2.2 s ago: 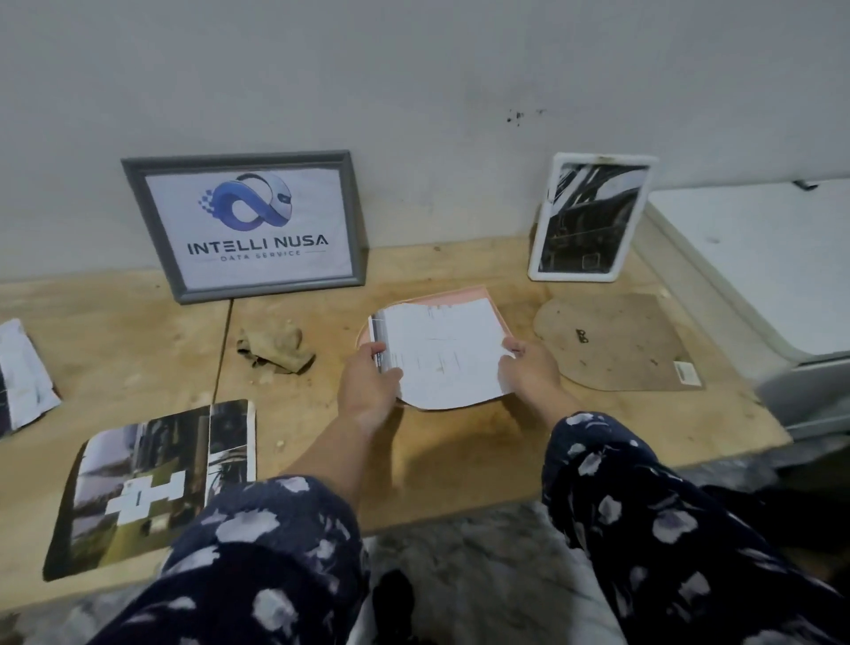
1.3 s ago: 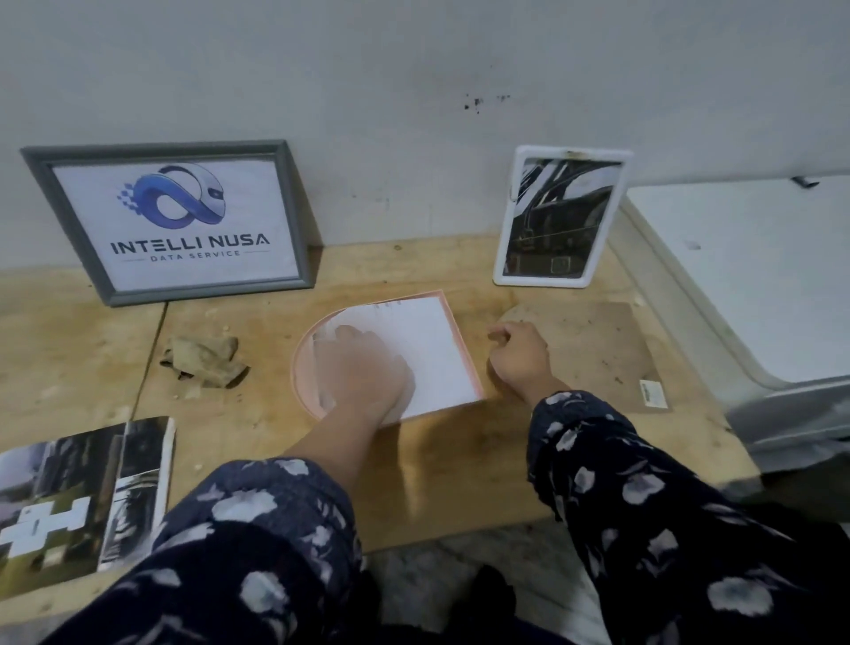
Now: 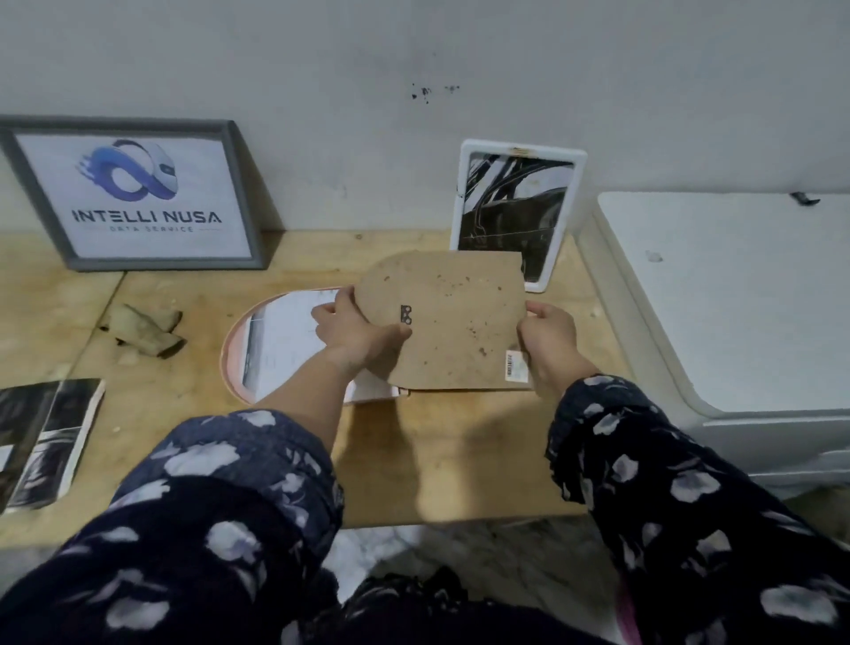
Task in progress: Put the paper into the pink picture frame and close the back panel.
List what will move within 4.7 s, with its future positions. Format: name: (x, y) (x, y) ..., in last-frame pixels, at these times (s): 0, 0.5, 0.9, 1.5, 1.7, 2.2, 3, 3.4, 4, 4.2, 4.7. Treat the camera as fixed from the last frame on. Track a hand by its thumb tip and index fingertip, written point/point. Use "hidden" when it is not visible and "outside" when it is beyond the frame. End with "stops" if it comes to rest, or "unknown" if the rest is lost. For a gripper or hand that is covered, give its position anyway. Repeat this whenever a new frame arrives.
arched brown back panel: (445, 321) (321, 323) (318, 333) (318, 339) (322, 345) (324, 350) (335, 350) (333, 350) (325, 347) (327, 347) (316, 330)
left hand: (409, 324)/(354, 288) (272, 360)/(219, 312) (268, 363)/(219, 311) (271, 374)/(222, 322) (275, 379)/(230, 327) (278, 384)/(245, 342) (274, 391)/(295, 309) (279, 389)/(297, 309) (279, 384)/(280, 323) (277, 383)/(276, 325) (208, 303)/(196, 298)
right hand: (517, 322)/(512, 306) (397, 310)/(401, 294) (393, 329)/(395, 314) (402, 336)/(394, 319) (398, 355)/(390, 332) (400, 356)/(398, 337) (372, 369)/(374, 303) (380, 368)/(352, 294) (331, 386)/(317, 380) (307, 422)/(306, 416) (299, 373)/(284, 364)

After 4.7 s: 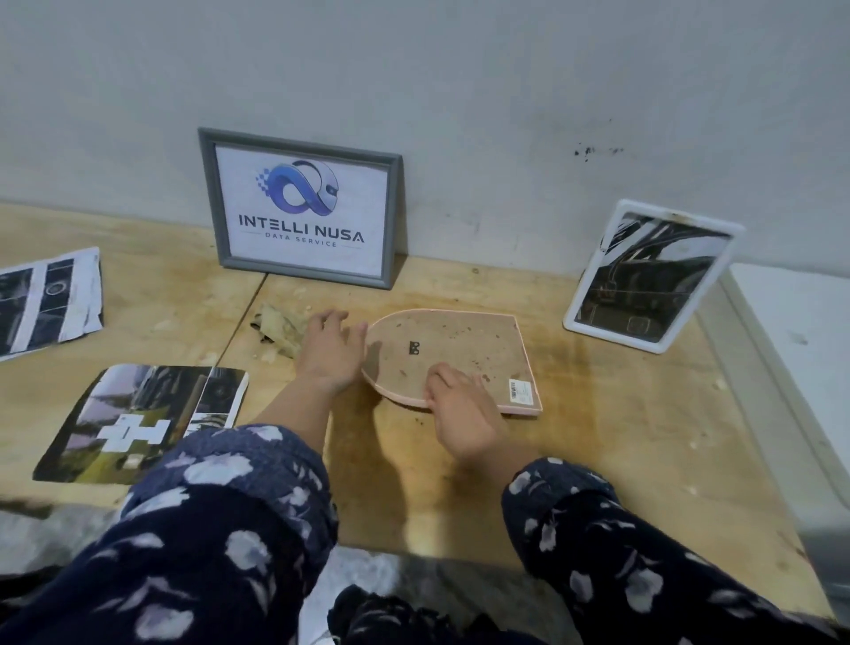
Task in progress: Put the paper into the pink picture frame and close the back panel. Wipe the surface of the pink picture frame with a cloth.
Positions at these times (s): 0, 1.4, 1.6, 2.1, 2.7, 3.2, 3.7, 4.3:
pink arched picture frame: (452, 364) (426, 347) (425, 352) stops
crumpled tan cloth: (278, 330) (278, 330) (278, 330) (296, 330) (272, 333) (364, 320) (434, 282) (375, 326)
left hand: (362, 318)/(343, 310) (364, 311)/(363, 339) (366, 318)/(364, 343) (285, 328)/(280, 310) (277, 370)/(252, 337) (286, 370)/(273, 325) (375, 402)/(359, 340) (373, 401)/(353, 340)
right hand: (435, 398)/(420, 386) (484, 317)/(480, 340) (482, 316)/(472, 340) (401, 322)/(399, 310) (278, 335)/(259, 318) (363, 295)/(343, 279) (418, 282)/(430, 272) (378, 323)/(365, 314)

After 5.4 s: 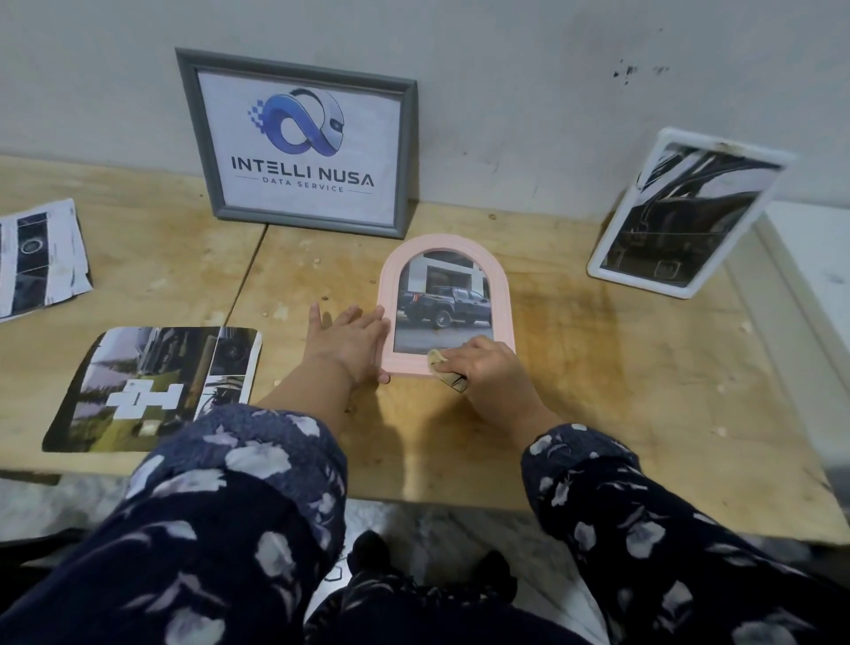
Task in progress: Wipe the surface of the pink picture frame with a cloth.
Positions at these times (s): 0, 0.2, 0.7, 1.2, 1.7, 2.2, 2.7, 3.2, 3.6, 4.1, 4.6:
crumpled tan cloth: (446, 368) (477, 369) (482, 280) (454, 245) (495, 303) (496, 365) (461, 250) (462, 331) (467, 264) (444, 315) (461, 297)
left hand: (392, 370)/(387, 313) (413, 375)/(386, 313) (437, 371)/(386, 318) stops
right hand: (463, 376)/(443, 369) (501, 381)/(476, 371) (502, 283)/(477, 270) (475, 247)/(455, 238) (511, 305)/(494, 298) (515, 362)/(504, 370) (488, 248)/(471, 242) (490, 338)/(470, 332) (475, 259)/(457, 259) (470, 320)/(459, 325) (469, 284)/(459, 289)

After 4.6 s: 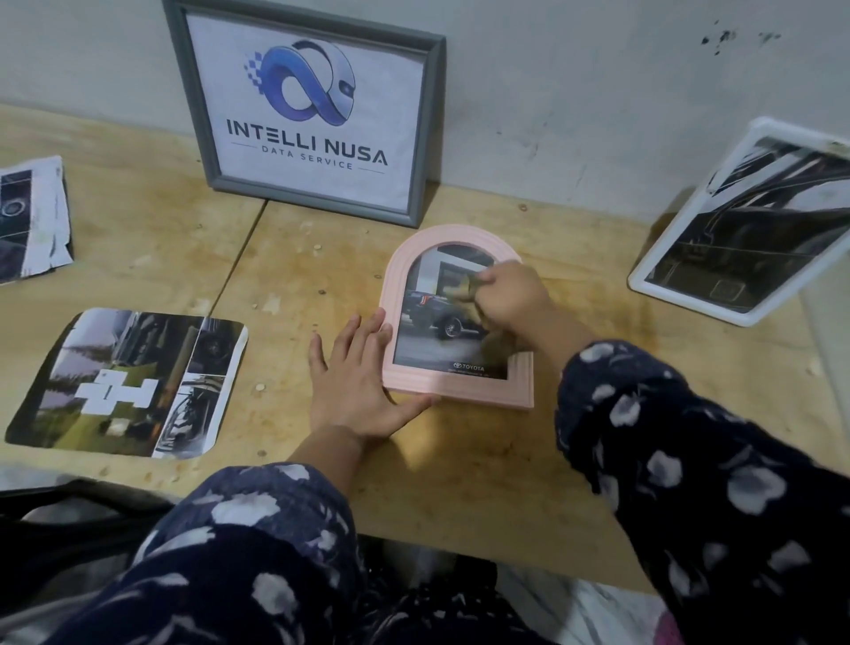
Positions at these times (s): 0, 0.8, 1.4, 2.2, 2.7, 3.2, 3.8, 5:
arched paper with truck photo: (445, 317) (445, 317) (445, 317) (445, 317) (455, 311) (382, 284) (10, 292) (303, 132)
pink arched picture frame: (456, 317) (456, 317) (456, 317) (456, 317) (458, 314) (385, 291) (34, 295) (314, 141)
crumpled tan cloth: (475, 306) (436, 362) (439, 263) (435, 359) (542, 349) (486, 314) (278, 274) (212, 254)
left hand: (437, 391)/(386, 327) (441, 388)/(387, 327) (440, 386)/(388, 325) (441, 387)/(388, 319) (391, 306)/(357, 291) (295, 310)/(288, 292) outside (198, 153)/(208, 125)
right hand: (487, 292)/(474, 296) (448, 349)/(445, 355) (457, 273)/(447, 257) (445, 358)/(428, 349) (558, 345)/(557, 323) (499, 298)/(482, 293) (232, 231)/(253, 222) (416, 150)/(407, 128)

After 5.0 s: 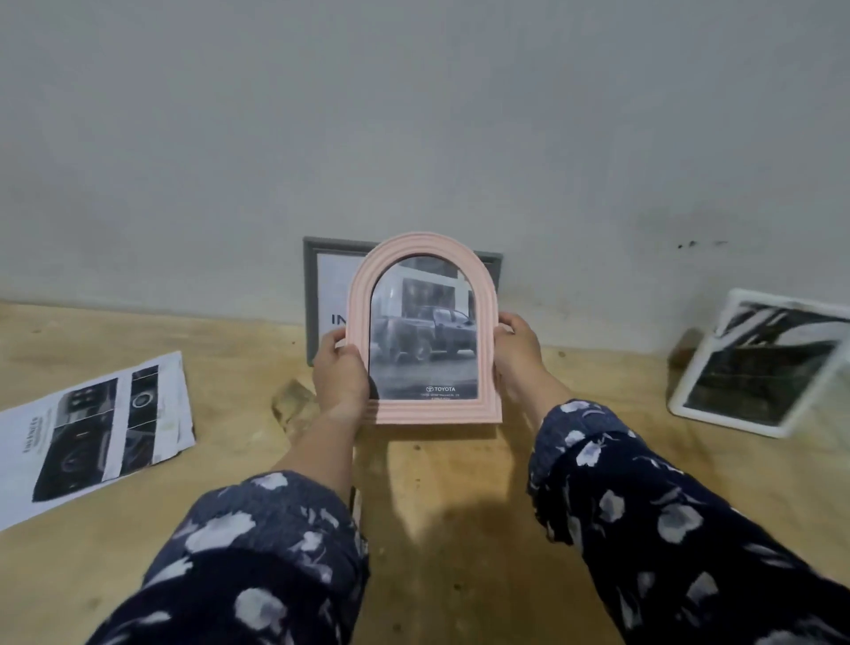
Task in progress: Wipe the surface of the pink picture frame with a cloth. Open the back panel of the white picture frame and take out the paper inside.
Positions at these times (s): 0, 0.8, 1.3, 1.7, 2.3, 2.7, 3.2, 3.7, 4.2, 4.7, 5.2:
arched paper with truck photo: (424, 328) (598, 318) stops
pink arched picture frame: (424, 331) (592, 320) stops
white rectangular picture frame: (761, 363) (761, 363) (761, 363) (761, 363) (739, 362) (727, 347) (667, 400) (641, 493) (625, 526) (615, 523) (615, 519)
rectangular brown back panel with stand: hidden hidden hidden hidden hidden hidden hidden (647, 477) (623, 520) (609, 514) (605, 513)
left hand: (346, 350)/(348, 328) (526, 335)/(521, 322) (537, 342)/(509, 321) (608, 356)/(577, 319) (725, 399)/(702, 366) (695, 389)/(655, 349) (590, 326)/(603, 339) (562, 432)/(559, 452) (553, 509)/(548, 487) (561, 493)/(531, 458) (580, 477)/(530, 450)
right hand: (498, 330)/(487, 314) (651, 339)/(645, 312) (647, 350)/(653, 320) (724, 399)/(706, 374) (801, 426)/(785, 401) (813, 397)/(800, 380) (756, 398)/(733, 371) (719, 523)/(704, 492) (705, 608)/(674, 564) (658, 579)/(679, 463) (675, 597)/(680, 473)

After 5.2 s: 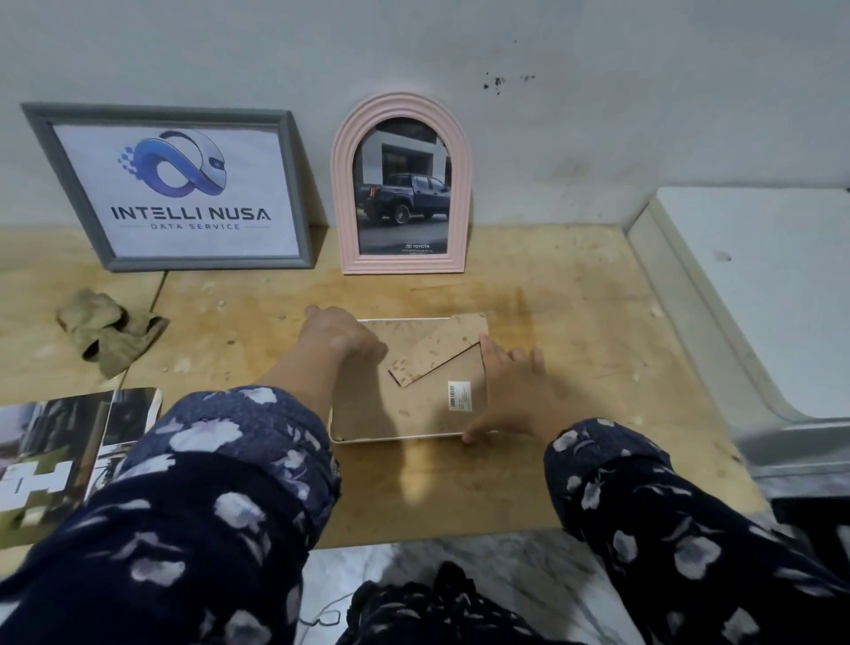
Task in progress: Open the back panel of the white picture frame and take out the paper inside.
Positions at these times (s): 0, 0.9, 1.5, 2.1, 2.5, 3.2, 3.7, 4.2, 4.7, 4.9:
rectangular brown back panel with stand: (409, 378) (407, 379) (408, 379) (410, 374) (414, 373) (542, 352) (581, 380) (570, 382) (608, 377) (608, 377)
left hand: (385, 348)/(345, 331) (376, 352)/(337, 323) (372, 357)/(340, 320) (369, 351)/(340, 311) (366, 353)/(333, 313) (504, 337)/(471, 297) (542, 375)/(507, 322) (470, 332)/(449, 304) (376, 396)/(335, 351) (377, 398)/(342, 340)
right hand: (458, 438)/(483, 333) (456, 436)/(473, 331) (458, 436)/(472, 332) (459, 438)/(473, 325) (454, 355)/(470, 314) (613, 347)/(613, 291) (630, 385)/(626, 342) (600, 358)/(600, 328) (449, 368)/(474, 320) (446, 373)/(473, 316)

